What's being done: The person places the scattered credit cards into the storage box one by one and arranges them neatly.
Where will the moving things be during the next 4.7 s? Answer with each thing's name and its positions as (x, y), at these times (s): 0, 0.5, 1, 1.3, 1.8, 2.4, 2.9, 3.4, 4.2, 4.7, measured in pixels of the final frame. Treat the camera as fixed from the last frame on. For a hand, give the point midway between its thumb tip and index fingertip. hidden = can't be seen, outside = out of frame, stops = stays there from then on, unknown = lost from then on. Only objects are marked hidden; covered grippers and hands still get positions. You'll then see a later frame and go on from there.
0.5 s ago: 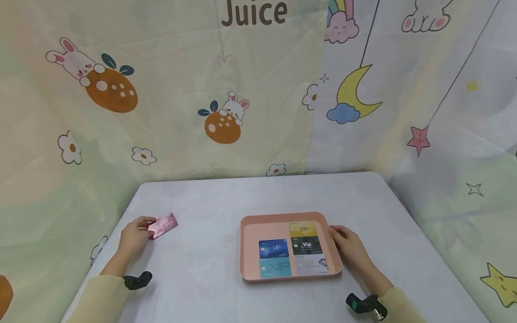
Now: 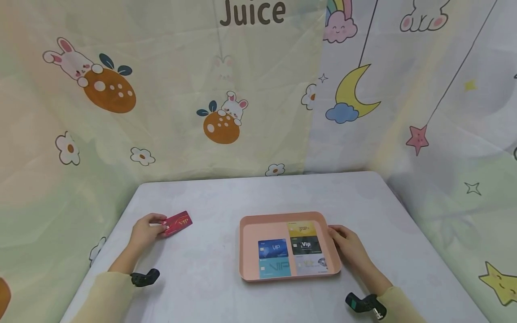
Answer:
red VIP card: (175, 224) (185, 222) (196, 219) (204, 217) (221, 215) (235, 216) (249, 220) (258, 227) (268, 230) (270, 231)
left hand: (164, 224) (175, 222) (187, 218) (195, 214) (212, 212) (226, 213) (242, 216) (252, 221) (258, 223) (265, 232)

